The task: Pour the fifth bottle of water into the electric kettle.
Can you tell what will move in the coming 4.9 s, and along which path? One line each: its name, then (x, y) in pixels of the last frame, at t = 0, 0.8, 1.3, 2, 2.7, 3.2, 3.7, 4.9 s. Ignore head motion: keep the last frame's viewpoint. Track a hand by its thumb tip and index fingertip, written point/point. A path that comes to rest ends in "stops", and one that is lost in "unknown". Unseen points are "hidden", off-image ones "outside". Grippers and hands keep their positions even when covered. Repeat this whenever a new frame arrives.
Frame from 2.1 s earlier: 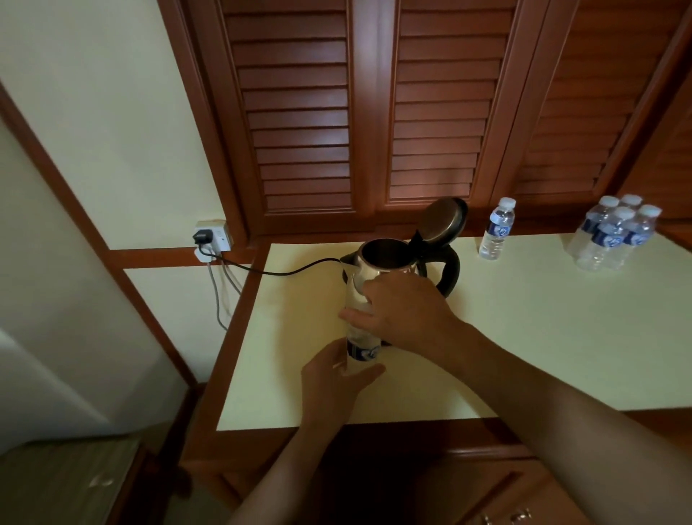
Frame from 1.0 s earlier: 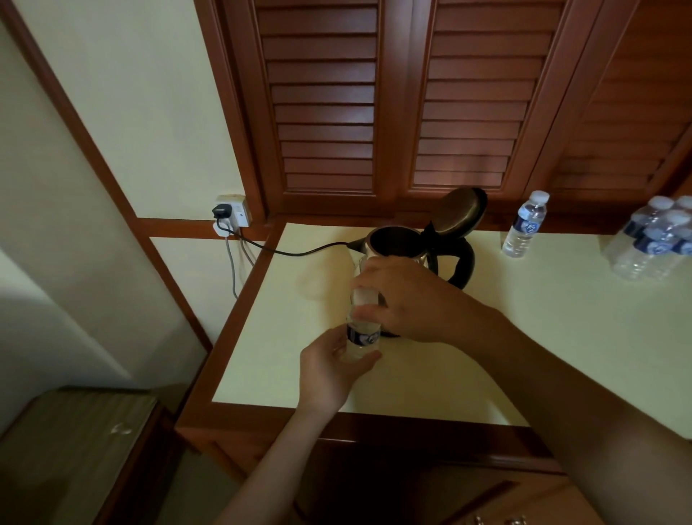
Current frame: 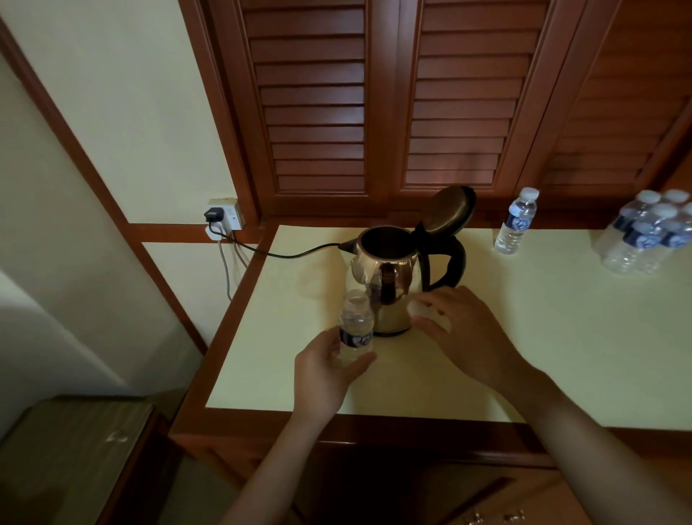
small clear water bottle with blue label: (356, 330) (343, 326) (315, 239) (330, 226) (326, 225) (325, 224) (327, 224) (331, 217)
left hand: (373, 356)/(355, 333) (360, 344)/(346, 331) (326, 261)/(309, 232) (320, 245)/(316, 207) (313, 240)/(309, 202) (311, 240)/(308, 202) (313, 241)/(311, 200) (311, 231)/(314, 192)
right hand: (413, 317)/(410, 298) (433, 347)/(427, 331) (435, 344)/(428, 327) stops

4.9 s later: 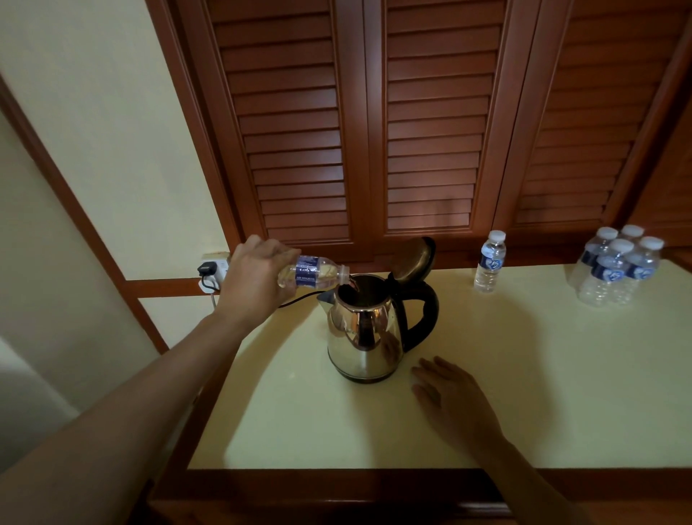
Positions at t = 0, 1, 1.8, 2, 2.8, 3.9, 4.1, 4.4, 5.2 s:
small clear water bottle with blue label: (308, 272) (314, 267) (327, 256) (337, 252) (343, 257) (306, 362) (320, 370) (325, 371) (333, 373)
left hand: (290, 285)/(292, 250) (294, 280)/(300, 247) (310, 254)/(323, 228) (319, 245)/(337, 220) (322, 244)/(340, 223) (325, 383)/(310, 358) (339, 388)/(327, 367) (341, 389)/(330, 375) (336, 401)/(333, 382)
right hand: (420, 388)/(414, 370) (419, 386)/(413, 367) (420, 386)/(412, 369) (420, 387)/(412, 368) (420, 389)/(413, 372) (418, 388)/(412, 371) (417, 387)/(412, 371) (415, 388)/(417, 380) (327, 345)/(316, 328)

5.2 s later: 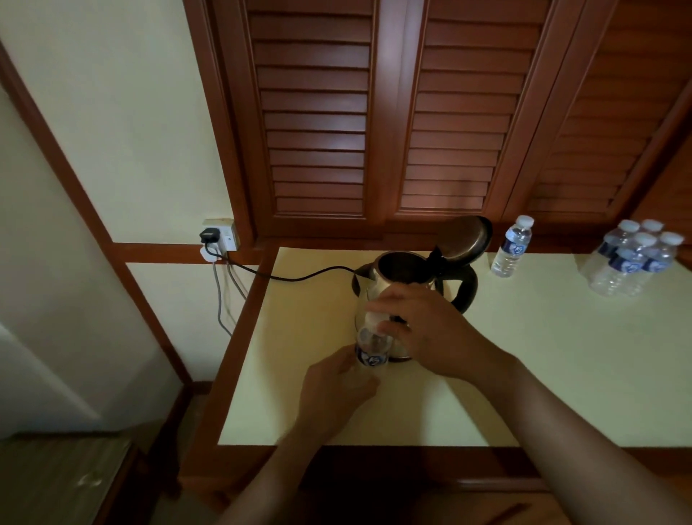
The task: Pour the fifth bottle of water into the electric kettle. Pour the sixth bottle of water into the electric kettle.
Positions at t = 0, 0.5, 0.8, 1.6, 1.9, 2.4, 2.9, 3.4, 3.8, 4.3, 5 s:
small clear water bottle with blue label: (373, 351) (378, 360) (378, 360) (430, 360) (534, 313) (679, 300) (675, 285) (669, 284) stops
small clear water bottle with blue label: (511, 247) (511, 247) (511, 247) (511, 247) (511, 247) (511, 247) (511, 247) (511, 247) (511, 247) (512, 246) (539, 316)
white plastic bottle cap: (376, 318) (376, 326) (375, 324) (461, 314) (559, 279) outside outside outside stops
white plastic bottle cap: (524, 221) (524, 221) (524, 221) (524, 221) (524, 221) (524, 221) (524, 221) (524, 221) (524, 221) (525, 220) (569, 283)
left hand: (379, 379)/(369, 359) (379, 390)/(368, 376) (380, 394)/(371, 371) (437, 394)/(417, 370) (556, 357)/(531, 336) outside/(671, 310) (656, 340)/(605, 311) (593, 332)/(545, 304) (554, 322)/(508, 298) (553, 318)/(507, 295) (557, 346)/(515, 310)
right hand: (377, 322)/(362, 303) (361, 329)/(395, 331) (360, 331)/(380, 320) (436, 294)/(479, 323) (557, 298)/(569, 297) (683, 317)/(687, 305) (674, 301)/(682, 295) (668, 322)/(686, 310) (556, 277)/(559, 261) (513, 244)/(520, 237) (546, 314)/(556, 301)

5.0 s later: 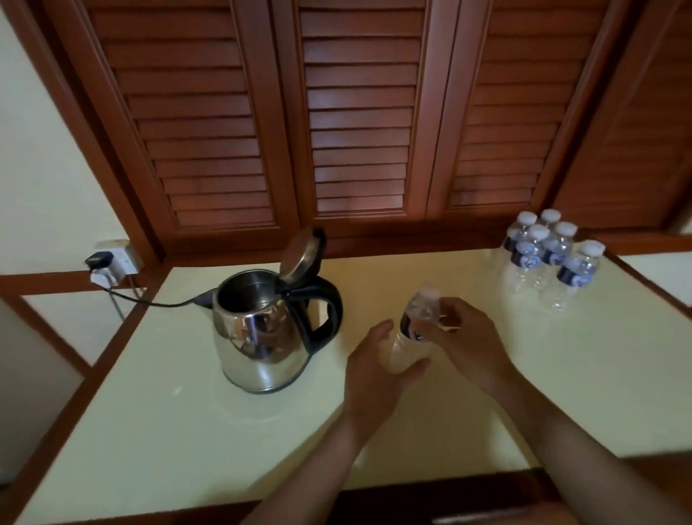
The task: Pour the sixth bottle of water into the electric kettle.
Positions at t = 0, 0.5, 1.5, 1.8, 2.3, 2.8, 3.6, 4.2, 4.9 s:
small clear water bottle with blue label: (414, 328) (321, 363) (224, 376) (215, 373) (206, 351) (163, 300) (183, 275) (180, 271) (180, 265)
white plastic bottle cap: (429, 292) (312, 336) (193, 342) (185, 328) (323, 381) (324, 388) stops
left hand: (428, 361)/(393, 322) (337, 388)/(314, 358) (246, 398)/(217, 372) (230, 399)/(206, 368) (214, 375)/(196, 344) (179, 324)/(154, 293) (168, 296)/(166, 253) (164, 292)/(164, 249) (163, 284)/(162, 236)
right hand: (414, 327)/(425, 311) (311, 315)/(340, 335) (175, 344)/(240, 333) (198, 332)/(179, 313) (320, 384)/(326, 371) (321, 396)/(332, 379) (326, 396)/(332, 376) stops

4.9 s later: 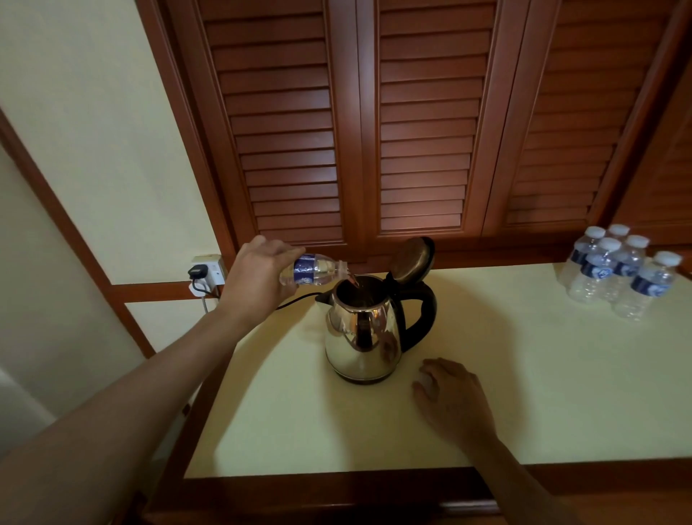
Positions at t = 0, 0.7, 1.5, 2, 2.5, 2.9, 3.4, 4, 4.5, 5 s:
small clear water bottle with blue label: (307, 270) (307, 267) (315, 258) (329, 242) (345, 253) (328, 234) (319, 345) (333, 368) (338, 372) (342, 377)
white plastic bottle cap: (425, 380) (425, 380) (424, 379) (424, 381) (424, 380) (424, 380) (425, 380) (413, 370) (328, 340) (332, 348)
left hand: (295, 284)/(297, 245) (292, 282)/(299, 244) (299, 262)/(311, 228) (313, 236)/(337, 214) (328, 247)/(355, 232) (317, 251)/(318, 210) (335, 368)/(319, 339) (346, 394)/(329, 370) (346, 400)/(336, 383) (348, 406)/(337, 389)
right hand: (419, 386)/(421, 370) (419, 385)/(421, 371) (418, 385)/(420, 375) (418, 385)/(420, 370) (419, 385)/(422, 371) (418, 386)/(421, 371) (420, 385)/(423, 372) (406, 376)/(411, 371) (327, 347)/(314, 331) (329, 354)/(325, 346)

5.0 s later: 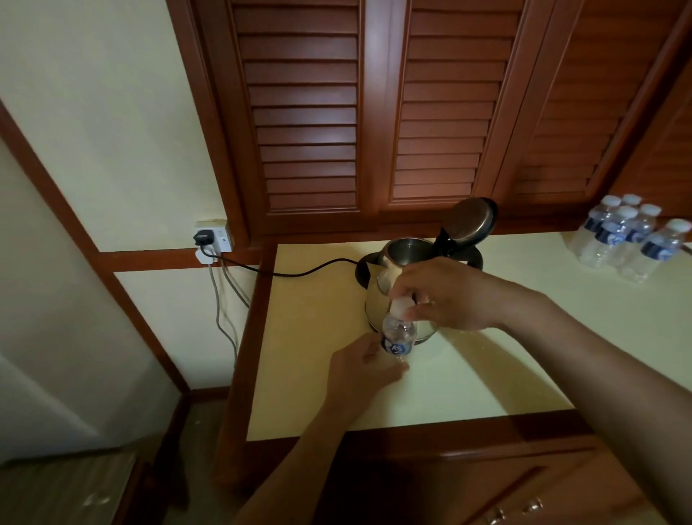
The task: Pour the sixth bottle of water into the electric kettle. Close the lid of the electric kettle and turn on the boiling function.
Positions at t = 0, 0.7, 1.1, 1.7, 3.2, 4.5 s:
small clear water bottle with blue label: (397, 338) (390, 346) (416, 339) (627, 296) (665, 238) (663, 233)
white plastic bottle cap: (402, 307) (391, 314) (424, 302) (641, 268) (673, 218) (681, 208)
left hand: (409, 364)/(390, 350) (409, 374)/(392, 355) (438, 377)/(417, 356) (569, 337)/(532, 307) (570, 300)/(527, 274) (413, 320)/(388, 297)
right hand: (400, 313)/(394, 306) (403, 315)/(405, 302) (417, 356)/(447, 313) (592, 317)/(612, 299) (629, 261)/(645, 259) (507, 210)/(478, 204)

